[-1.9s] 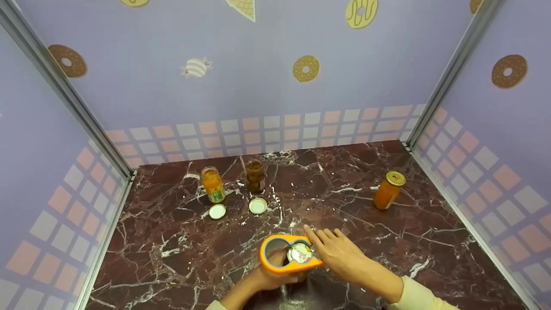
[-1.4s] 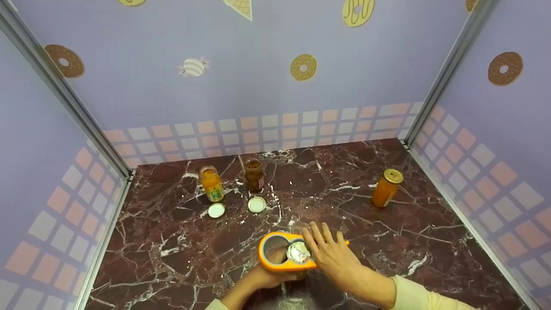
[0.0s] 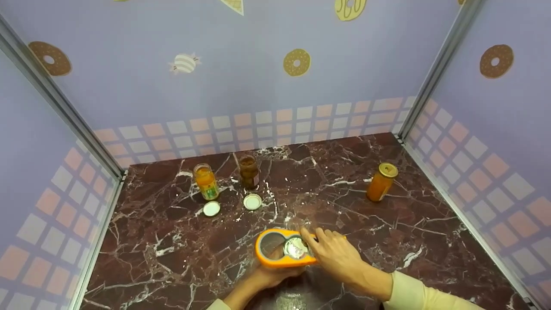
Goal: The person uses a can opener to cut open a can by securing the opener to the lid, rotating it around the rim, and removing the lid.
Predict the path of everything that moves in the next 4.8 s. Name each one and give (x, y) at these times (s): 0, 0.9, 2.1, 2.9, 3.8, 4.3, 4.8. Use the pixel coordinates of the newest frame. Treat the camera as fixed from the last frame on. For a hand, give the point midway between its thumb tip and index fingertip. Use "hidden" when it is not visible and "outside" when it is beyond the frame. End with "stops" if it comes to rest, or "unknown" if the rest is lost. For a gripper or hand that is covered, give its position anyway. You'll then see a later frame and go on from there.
orange and gray jar opener: (293, 248) (298, 248) (324, 236) (329, 234) (327, 225) stops
small glass jar of yellow fruit: (293, 261) (295, 259) (295, 257) (294, 237) (290, 181) (286, 168) (284, 168)
white patterned jar lid: (295, 248) (301, 247) (326, 235) (331, 233) (330, 223) stops
left hand: (298, 251) (304, 245) (300, 252) (301, 230) (293, 179) (289, 168) (287, 165)
right hand: (305, 235) (303, 235) (337, 228) (344, 227) (341, 217) stops

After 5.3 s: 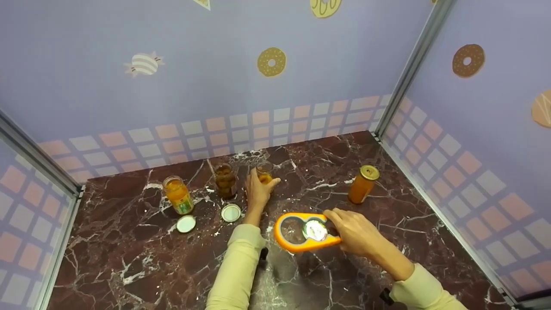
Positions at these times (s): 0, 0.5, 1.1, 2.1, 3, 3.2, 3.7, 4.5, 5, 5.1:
orange and gray jar opener: (313, 231) (312, 231) (310, 233) (303, 245) (301, 248) (302, 248) (302, 248) stops
white patterned jar lid: (315, 230) (314, 230) (313, 231) (306, 243) (305, 246) (305, 247) (306, 247) (284, 237) (269, 211) (270, 209)
left hand: (266, 170) (257, 172) (286, 216) (297, 239) (299, 241) (300, 243) (302, 244) (283, 232) (267, 209) (267, 206)
right hand: (326, 222) (325, 221) (323, 223) (315, 231) (314, 235) stops

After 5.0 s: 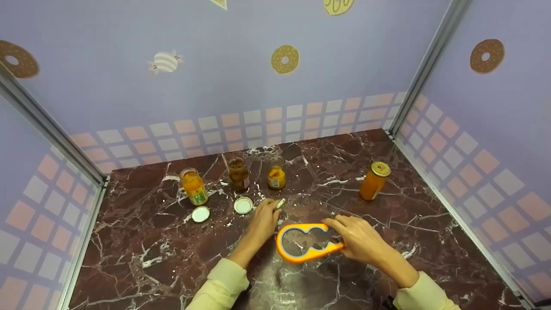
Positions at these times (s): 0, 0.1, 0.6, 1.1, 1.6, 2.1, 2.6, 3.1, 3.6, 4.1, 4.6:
orange and gray jar opener: (315, 240) (315, 241) (316, 241) (316, 241) (319, 242) (321, 243) (329, 242) (348, 239) (370, 233) (391, 234) (387, 231)
left hand: (278, 202) (278, 199) (277, 198) (280, 200) (281, 197) (292, 190) (305, 190) (331, 185) (354, 178) (370, 173) (372, 172)
right hand: (326, 230) (326, 230) (328, 231) (328, 231) (330, 232) (332, 232) (340, 232) (358, 230) (381, 225) (402, 229) (399, 224)

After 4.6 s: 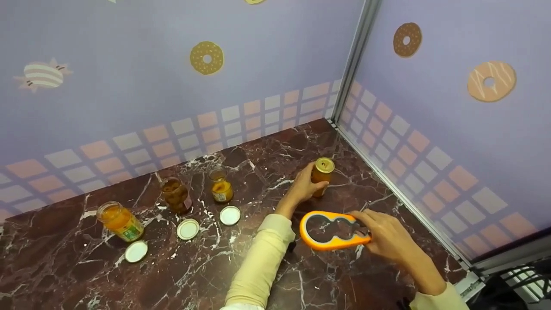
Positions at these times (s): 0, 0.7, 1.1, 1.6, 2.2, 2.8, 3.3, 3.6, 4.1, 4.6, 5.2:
orange and gray jar opener: (340, 231) (323, 224) (314, 223) (301, 228) (279, 237) (255, 253) (230, 275) (223, 281) (218, 286) stops
tall glass jar of orange preserves: (320, 179) (292, 202) (270, 225) (250, 255) (226, 285) (218, 300) (216, 302) stops
gold metal jar lid: (325, 165) (296, 190) (273, 211) (249, 244) (225, 273) (216, 289) stops
left hand: (319, 168) (295, 192) (277, 214) (253, 242) (232, 270) (223, 282) (223, 279) (222, 283) (225, 280) stops
right hand: (350, 221) (332, 216) (323, 215) (308, 220) (285, 227) (263, 241) (240, 257) (235, 263) (230, 266) (233, 265) (231, 257)

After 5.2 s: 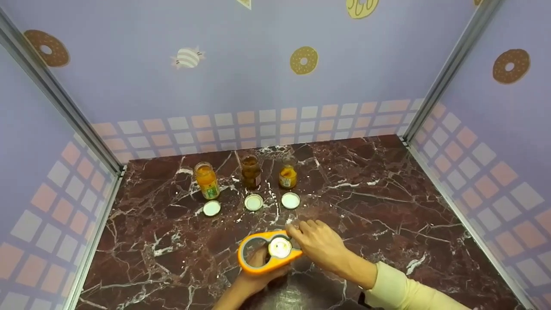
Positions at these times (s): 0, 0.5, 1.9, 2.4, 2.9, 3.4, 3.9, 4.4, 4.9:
orange and gray jar opener: (276, 250) (277, 249) (277, 245) (277, 246) (281, 237) (292, 237) (312, 234) (323, 229) (330, 226)
tall glass jar of orange preserves: (276, 259) (277, 259) hidden hidden hidden (280, 252) (292, 243) (304, 232) (318, 209)
gold metal jar lid: (280, 248) (279, 248) (280, 244) (279, 243) (284, 235) (295, 234) (315, 231) (325, 227) (333, 224)
right hand: (291, 230) (292, 229) (285, 222) (285, 221) (288, 218) (297, 221) (320, 218) (331, 214) (337, 212)

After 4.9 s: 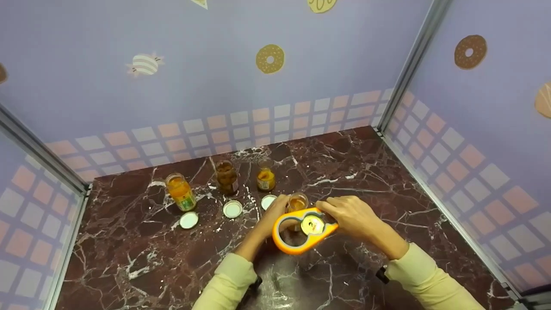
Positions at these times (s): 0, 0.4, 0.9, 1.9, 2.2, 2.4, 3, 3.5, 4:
orange and gray jar opener: (310, 226) (313, 222) (317, 221) (322, 219) (321, 218) (321, 218) (318, 220) (315, 223) (315, 226)
tall glass jar of orange preserves: (296, 211) (300, 194) (303, 181) (303, 167) stops
gold metal jar lid: (313, 225) (316, 221) (319, 219) (324, 217) (324, 217) (323, 216) (321, 219) (318, 222) (318, 225)
left hand: (297, 205) (302, 191) (305, 176) (304, 161) (299, 159) (296, 163) (306, 205) (306, 215) (310, 220)
right hand: (316, 212) (320, 208) (325, 206) (331, 203) (332, 203) (332, 202) (328, 204) (322, 210) (322, 212)

